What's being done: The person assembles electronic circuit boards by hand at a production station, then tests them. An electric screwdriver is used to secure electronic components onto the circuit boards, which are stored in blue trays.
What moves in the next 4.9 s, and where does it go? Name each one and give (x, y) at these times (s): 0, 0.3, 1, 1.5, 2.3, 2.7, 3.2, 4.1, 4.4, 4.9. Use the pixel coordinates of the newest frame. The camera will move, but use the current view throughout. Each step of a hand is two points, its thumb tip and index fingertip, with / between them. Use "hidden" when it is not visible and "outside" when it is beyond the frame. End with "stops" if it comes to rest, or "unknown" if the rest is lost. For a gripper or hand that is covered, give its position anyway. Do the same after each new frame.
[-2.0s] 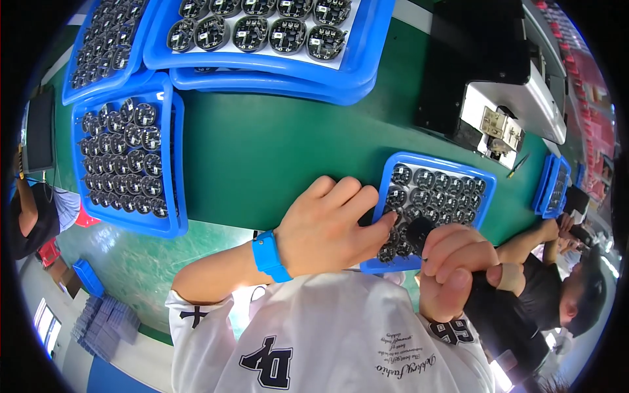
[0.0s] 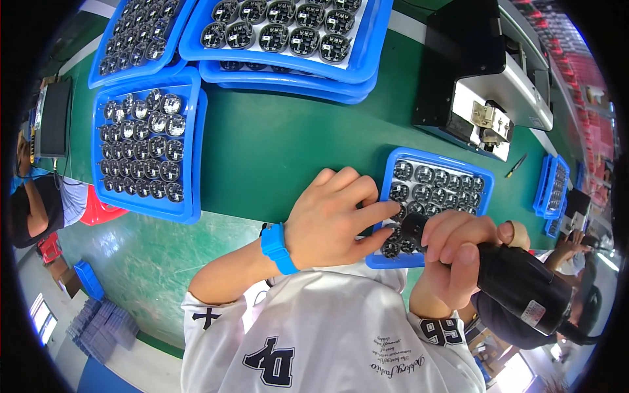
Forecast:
black electric screwdriver: (496, 270) (489, 287) (482, 288) (496, 257) (484, 289) (513, 310) (521, 285) (512, 286) (506, 278) (485, 294)
round black circuit board: (396, 212) (398, 213) (397, 212) (398, 212) (397, 211) (394, 210) (403, 188) (394, 210) stops
left hand: (379, 231)/(397, 211) (382, 228)/(402, 210) (381, 227)/(401, 205) (382, 226)/(400, 204) (380, 224)/(400, 202) (380, 220)/(397, 202) (400, 200)/(404, 190) (374, 239)/(388, 231) (373, 253)/(386, 236) (377, 250)/(390, 233)
right hand: (464, 255)/(508, 217) (449, 273)/(493, 240) (414, 251)/(467, 247) (440, 230)/(480, 214) (423, 244)/(458, 252) (501, 293)/(537, 264) (519, 273)/(538, 248) (502, 277)/(527, 244) (477, 262)/(517, 229) (431, 270)/(475, 270)

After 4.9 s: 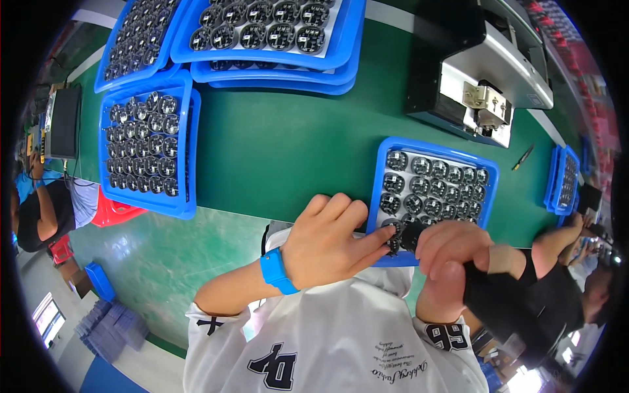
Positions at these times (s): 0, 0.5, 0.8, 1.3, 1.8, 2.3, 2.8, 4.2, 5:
black electric screwdriver: (486, 292) (494, 270) (496, 274) (470, 304) (498, 273) (517, 296) (507, 299) (469, 294) (461, 311)
right hand: (427, 266)/(474, 264) (451, 251)/(497, 222) (436, 251)/(486, 238) (415, 266)/(466, 269) (442, 242)/(477, 224) (507, 280)/(538, 244) (483, 280)/(518, 246) (398, 264)/(445, 245) (398, 270)/(438, 274)

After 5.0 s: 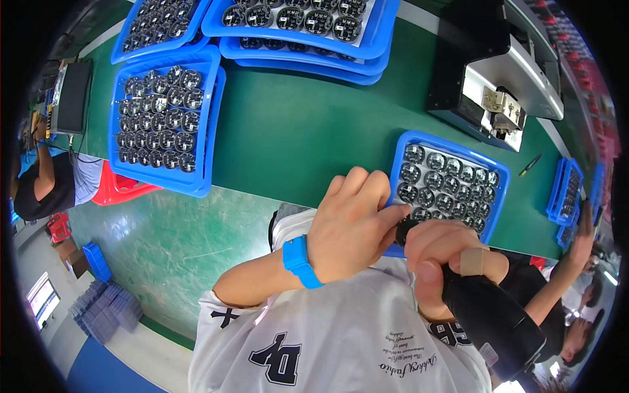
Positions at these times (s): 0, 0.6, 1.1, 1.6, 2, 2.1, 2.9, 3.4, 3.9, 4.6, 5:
black electric screwdriver: (472, 300) (530, 290) (523, 286) (522, 284) (520, 283) (517, 286) (503, 288) (487, 287) (497, 272) (498, 272) (482, 305)
left hand: (390, 229)/(409, 212) (387, 228)/(407, 209) (384, 222)/(397, 214) (386, 251)/(394, 243) (382, 241)/(394, 235) (382, 240)/(394, 234) (390, 241)/(393, 233) (389, 245)/(398, 234) (392, 245)/(400, 234) (395, 240)/(398, 235) (395, 238)/(397, 233)
right hand: (414, 257)/(452, 264) (527, 288)/(551, 255) (515, 281)/(536, 260) (514, 281)/(535, 255) (510, 281)/(532, 255) (500, 282)/(529, 251) (468, 264)/(509, 232) (432, 261)/(477, 255) (446, 242)/(467, 248) (450, 236)/(486, 233) (446, 272)/(480, 259)

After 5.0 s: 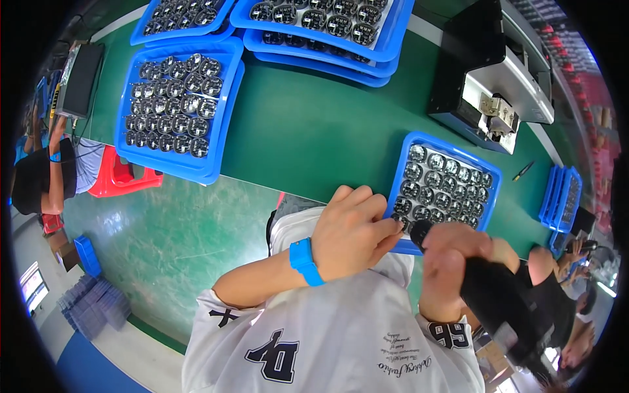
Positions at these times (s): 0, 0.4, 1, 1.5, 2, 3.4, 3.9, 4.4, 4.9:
black electric screwdriver: (484, 290) (505, 281) (498, 271) (590, 193) (589, 129) (483, 295) (474, 278) (459, 293) (473, 280)
left hand: (393, 235)/(396, 229) (386, 239)/(394, 221) (385, 238)/(397, 219) (383, 237)/(390, 200) (375, 223)/(381, 194) (378, 255)/(396, 228) (374, 237)/(393, 231) (385, 235)/(394, 231) (385, 235)/(392, 230)
right hand: (447, 260)/(479, 246) (493, 267)/(531, 234) (479, 260)/(516, 217) unknown

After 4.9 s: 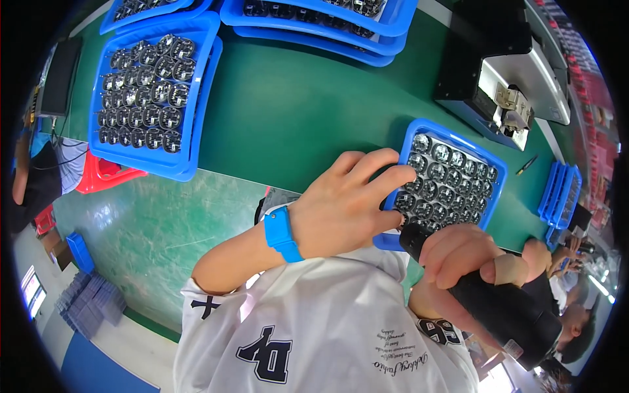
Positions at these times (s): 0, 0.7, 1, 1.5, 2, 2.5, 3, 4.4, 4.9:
black electric screwdriver: (479, 293) (460, 311) (478, 308) (542, 269) (535, 258) (558, 207) (553, 204) stops
round black circuit board: (401, 220) (393, 219) (393, 219) (388, 221) (389, 219) (403, 219) stops
left hand: (381, 230)/(389, 226) (362, 228)/(391, 222) (359, 227)/(387, 221) (358, 232)/(381, 221) (374, 235)/(386, 224) (380, 216)/(393, 204) (413, 166)/(424, 158) (407, 164)/(426, 155) (419, 178)/(444, 156)
right hand: (476, 291)/(472, 284) (413, 305)/(423, 284) (457, 316)/(461, 295) (560, 300)/(571, 251) (558, 286)/(563, 238) (586, 215)/(582, 175) (578, 226)/(576, 175) (577, 218)/(575, 169) (578, 221)/(574, 174)

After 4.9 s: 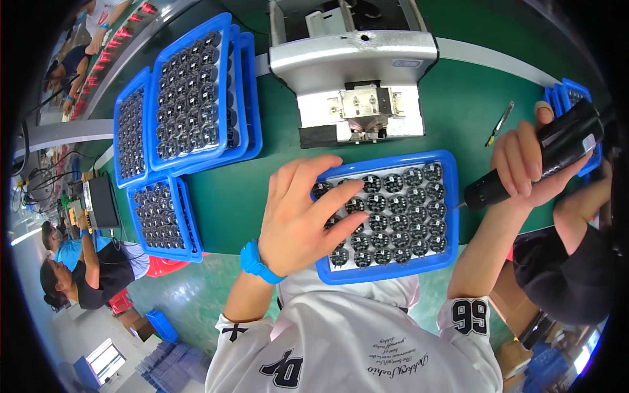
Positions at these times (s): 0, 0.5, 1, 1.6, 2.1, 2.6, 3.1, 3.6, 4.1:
black electric screwdriver: (536, 155) (537, 153) (532, 150) (530, 149) (528, 148) stops
round black circuit board: (371, 184) (371, 184) (371, 184) (371, 184) (370, 184) (369, 182) (368, 181) (288, 156) (293, 162)
left hand: (352, 213)/(357, 187) (342, 207)/(344, 188) (351, 208)/(358, 193) (347, 205)/(363, 185) (356, 203)/(369, 189) (353, 202)/(365, 193) (353, 203)/(362, 193) (281, 171)/(277, 165) (286, 176)/(283, 167)
right hand: (589, 160)/(541, 99) (589, 160)/(535, 95) (588, 159)/(530, 93) (585, 153)/(522, 92) (581, 148)/(515, 90) stops

